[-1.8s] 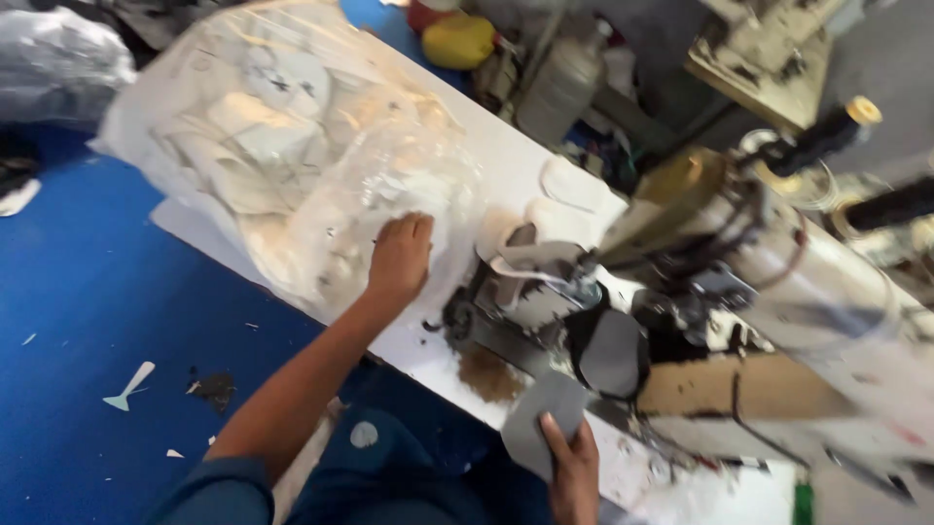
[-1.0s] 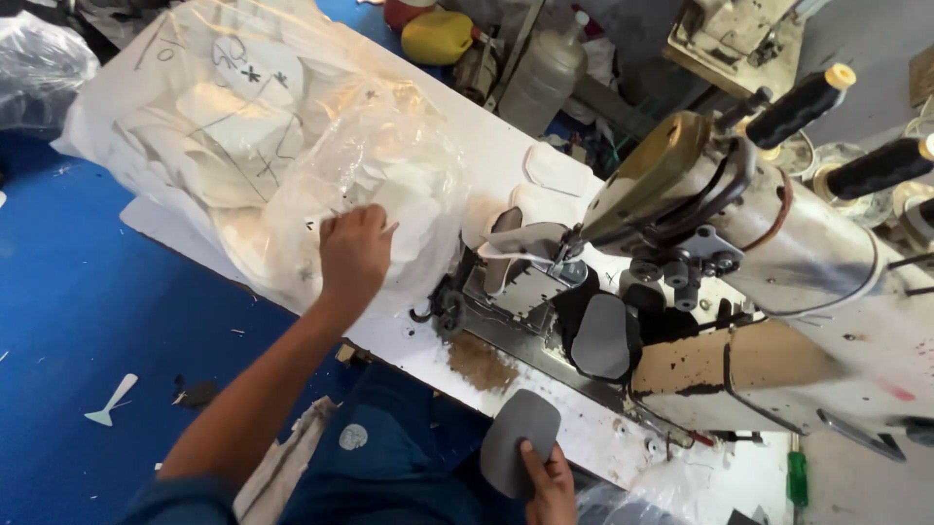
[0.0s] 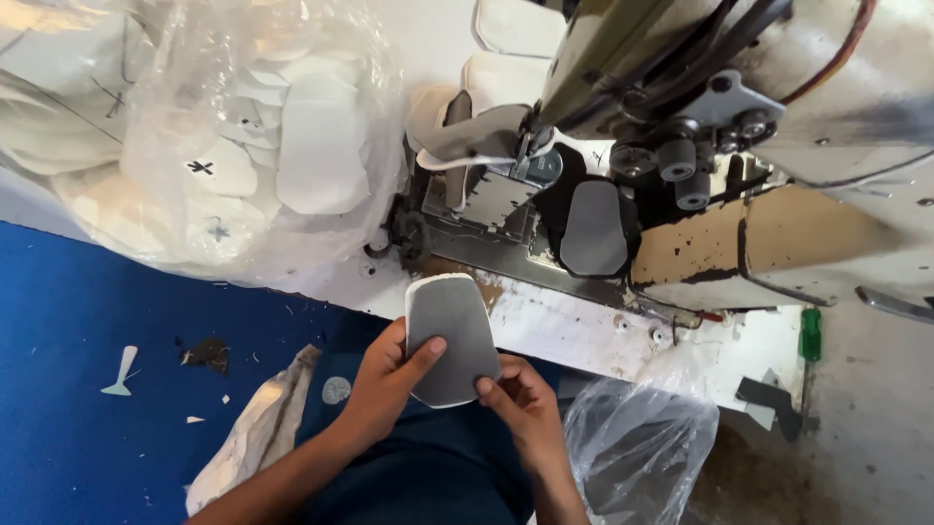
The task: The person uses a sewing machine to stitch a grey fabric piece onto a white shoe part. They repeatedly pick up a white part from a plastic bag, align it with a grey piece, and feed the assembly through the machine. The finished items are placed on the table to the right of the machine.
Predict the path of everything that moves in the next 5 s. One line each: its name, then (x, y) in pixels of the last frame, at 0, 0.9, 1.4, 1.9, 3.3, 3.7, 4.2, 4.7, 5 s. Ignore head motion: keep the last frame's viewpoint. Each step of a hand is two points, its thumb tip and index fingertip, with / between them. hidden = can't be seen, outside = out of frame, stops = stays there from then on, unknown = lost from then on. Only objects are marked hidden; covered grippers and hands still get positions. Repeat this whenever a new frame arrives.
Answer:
grey fabric piece: (451, 343) (465, 336) (473, 211) (468, 96) (455, 113) (458, 100) (451, 110) (472, 117) (469, 138)
white shoe part: (447, 335) (461, 332) (464, 205) (464, 100) (453, 119) (457, 104) (450, 116) (468, 122) (468, 142)
stitched grey and white shoe part: (477, 134) (477, 134) (477, 134) (477, 134) (477, 134) (477, 134) (477, 134) (477, 134) (412, 133)
left hand: (436, 343)/(446, 323) (445, 352)/(421, 297) (489, 264)/(495, 227) (468, 171)/(482, 124) (483, 192)/(478, 150) (492, 165)/(485, 125) (494, 190)/(485, 148) (519, 211)/(495, 141) (459, 193)/(458, 155)
right hand: (486, 383)/(489, 377) (500, 384)/(503, 361) (524, 276)/(545, 242) (741, 292)/(761, 284) (534, 298)/(533, 301) (530, 297)/(532, 299) (666, 302)/(713, 316) (782, 278)/(829, 292) (789, 282)/(836, 296)

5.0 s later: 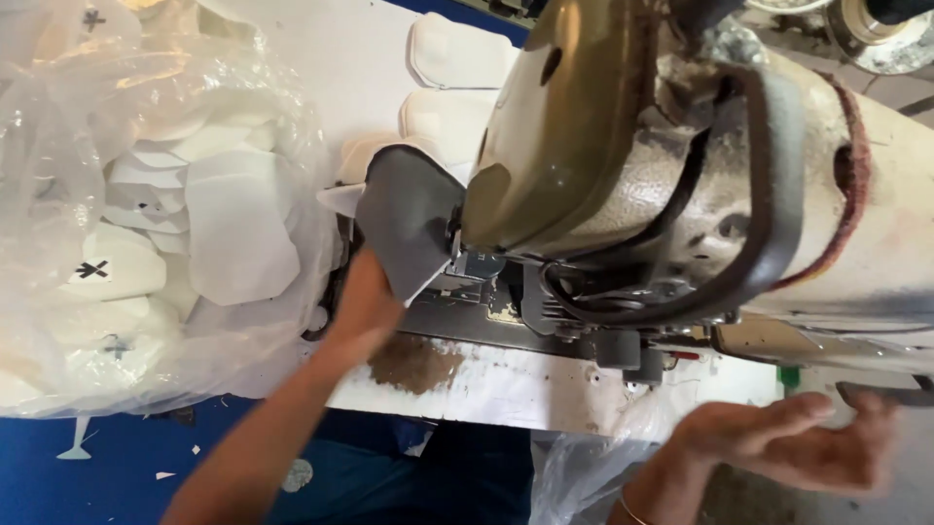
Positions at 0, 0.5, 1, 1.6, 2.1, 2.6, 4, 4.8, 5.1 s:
grey fabric piece: (409, 219) (427, 236) (446, 198) stops
white shoe part: (409, 222) (426, 241) (445, 203) stops
grey fabric piece: (543, 302) (548, 297) (511, 398) (492, 456) (493, 470) (453, 481) (416, 472) (444, 378) (418, 264)
white shoe part: hidden hidden hidden hidden hidden (100, 328) (416, 444) (442, 356) (416, 257)
white shoe part with cross mark: (239, 226) (239, 226) (239, 226) (237, 210) (192, 278) (211, 275) stops
stitched grey and white shoe part: (347, 200) (437, 104) stops
left hand: (410, 264)/(405, 221) (389, 279)/(385, 254) (286, 223)/(241, 216) (303, 246)/(247, 231) (208, 321)/(176, 310) (161, 312)/(137, 327) (395, 460)/(403, 422) (466, 419)/(470, 391) (447, 305)/(431, 244)
right hand: (788, 367)/(842, 384) (551, 304)/(598, 289) (537, 387)/(544, 376) (510, 434)/(513, 418) (514, 446)/(514, 425) (478, 455)/(478, 432) (476, 470)/(477, 469) (505, 406)/(526, 372) (489, 300)/(493, 276)

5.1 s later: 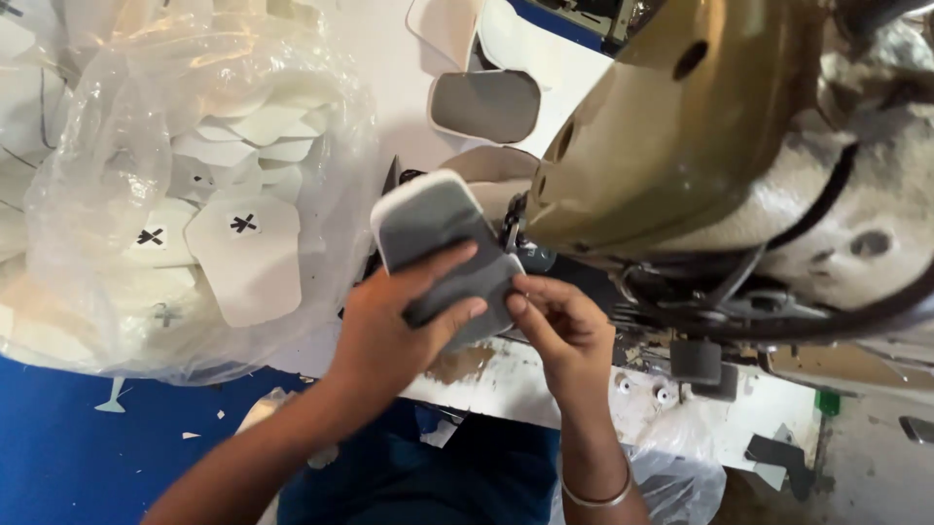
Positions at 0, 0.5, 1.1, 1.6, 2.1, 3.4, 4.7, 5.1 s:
grey fabric piece: (450, 265) (435, 205) (423, 211) (417, 243) (424, 220) (438, 218) (464, 225) (464, 225)
white shoe part: (445, 257) (435, 208) (423, 208) (415, 246) (421, 222) (437, 223) (460, 232) (460, 232)
grey fabric piece: hidden hidden hidden hidden hidden hidden (435, 349) (444, 447)
left hand: (475, 309)/(464, 246) (439, 264)/(467, 196) (452, 284)/(458, 196) (468, 291)/(455, 233) (485, 272)/(462, 209) (463, 294)/(461, 231) (411, 354)/(404, 359) (423, 421)/(416, 405)
right hand: (515, 306)/(521, 281) (842, 392)/(892, 411) (548, 364)/(561, 362) (525, 361)/(531, 363) (529, 366)/(534, 367) (732, 330)/(767, 337) (614, 301)/(620, 297) (462, 436)/(468, 402)

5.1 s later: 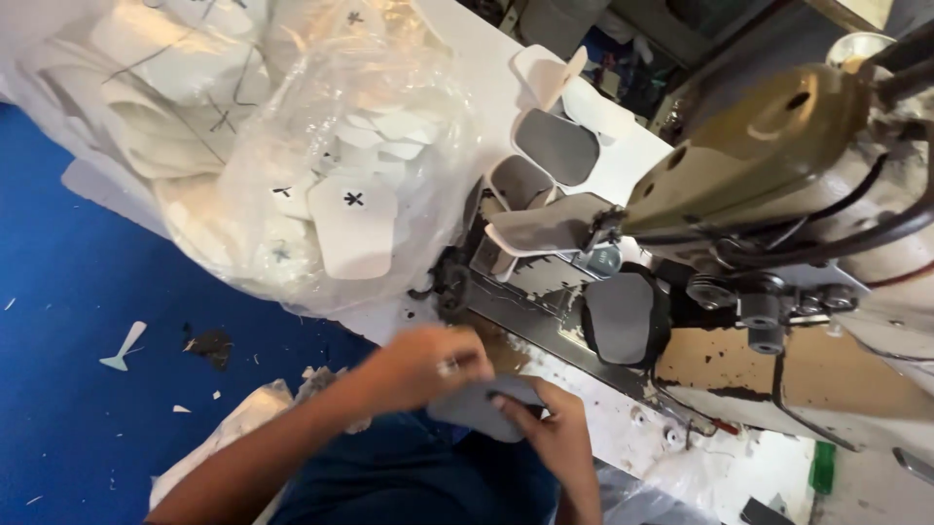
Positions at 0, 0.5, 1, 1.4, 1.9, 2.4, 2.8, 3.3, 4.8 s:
white shoe part with cross mark: (353, 226) (345, 245) (473, 389) (479, 402) (478, 408) (472, 409) (475, 402) (494, 376) (532, 203)
grey fabric piece: (486, 407) (539, 401) (499, 443) (479, 412) (473, 413) (469, 414) (472, 407) (490, 387) (529, 204)
left hand: (482, 371)/(474, 362) (373, 269)/(321, 205) (460, 369)/(463, 342) (480, 397)/(478, 383) (468, 387)/(468, 371) (467, 387)/(464, 370) (465, 388)/(451, 326) (511, 420)/(523, 404) (540, 234)/(573, 196)
right hand: (498, 406)/(506, 381) (552, 416)/(556, 403) (524, 464)/(537, 426) (508, 449)/(501, 432) (513, 457)/(521, 457) (507, 461)/(531, 449) (505, 463)/(522, 431) (527, 438)/(549, 410) (726, 396)/(757, 416)

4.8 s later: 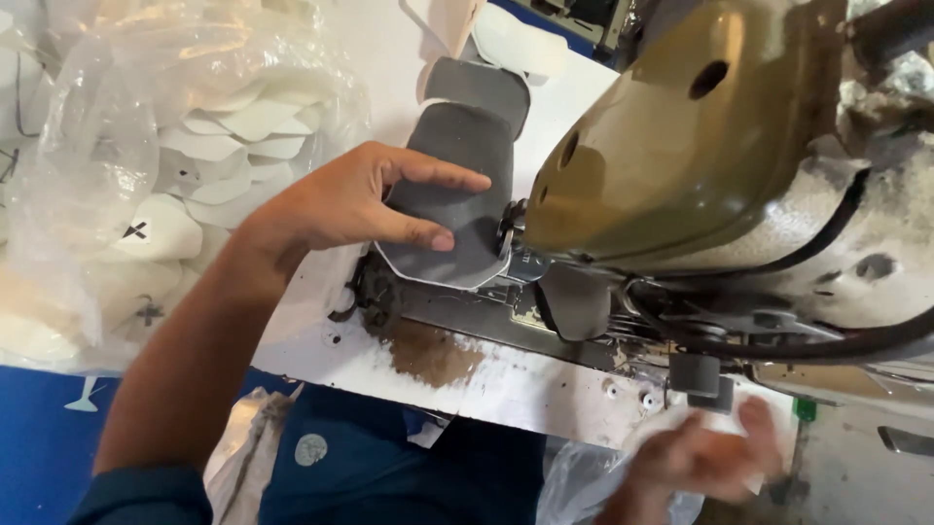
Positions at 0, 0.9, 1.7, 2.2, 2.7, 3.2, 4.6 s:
white shoe part with cross mark: (447, 201) (435, 227) (428, 235) (438, 263) (454, 201) (480, 195) (480, 195)
grey fabric piece: (448, 197) (438, 224) (431, 232) (439, 260) (457, 201) (484, 194) (484, 194)
grey fabric piece: (575, 302) (575, 302) (575, 302) (575, 302) (575, 302) (571, 313) (545, 406)
left hand: (448, 259)/(487, 196) (483, 278)/(473, 210) (492, 283)/(465, 230) (532, 331)/(479, 260) (465, 283)/(468, 233) (297, 259)/(277, 220) (289, 309)/(259, 304)
right hand: (706, 412)/(746, 426) (510, 362)/(516, 363) (543, 376)/(557, 357) (845, 381)/(933, 413) (833, 391)/(888, 424) (570, 282)/(576, 258) (566, 434)/(587, 406)

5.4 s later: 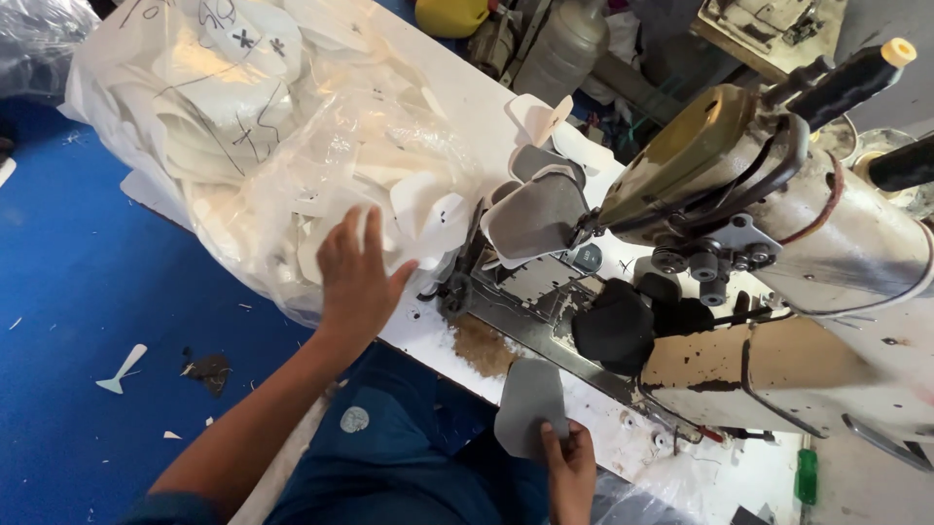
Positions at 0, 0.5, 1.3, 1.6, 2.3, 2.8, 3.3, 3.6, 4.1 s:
grey fabric piece: (531, 410) (521, 417) (463, 422) (498, 399) (490, 432) (506, 384) (489, 384) (488, 372) (491, 377)
white shoe part with cross mark: (439, 227) (416, 205) (485, 380) (446, 384) (467, 363) (485, 370) (480, 360) (484, 377) (486, 379)
left hand: (416, 266)/(373, 210) (413, 192)/(407, 175) (480, 414)/(491, 386) (463, 372)/(472, 381) (459, 356)/(468, 353) (455, 379)/(474, 391) (482, 386)/(487, 375) (480, 381)/(488, 372) (482, 389)/(486, 374)
right hand: (549, 428)/(555, 421) (537, 434)/(545, 425) (481, 418)/(483, 395) (516, 419)/(513, 409) (515, 439)/(512, 425) (519, 405)/(511, 398) (514, 413)/(517, 407) (512, 419)/(523, 412) (515, 425)/(521, 406)

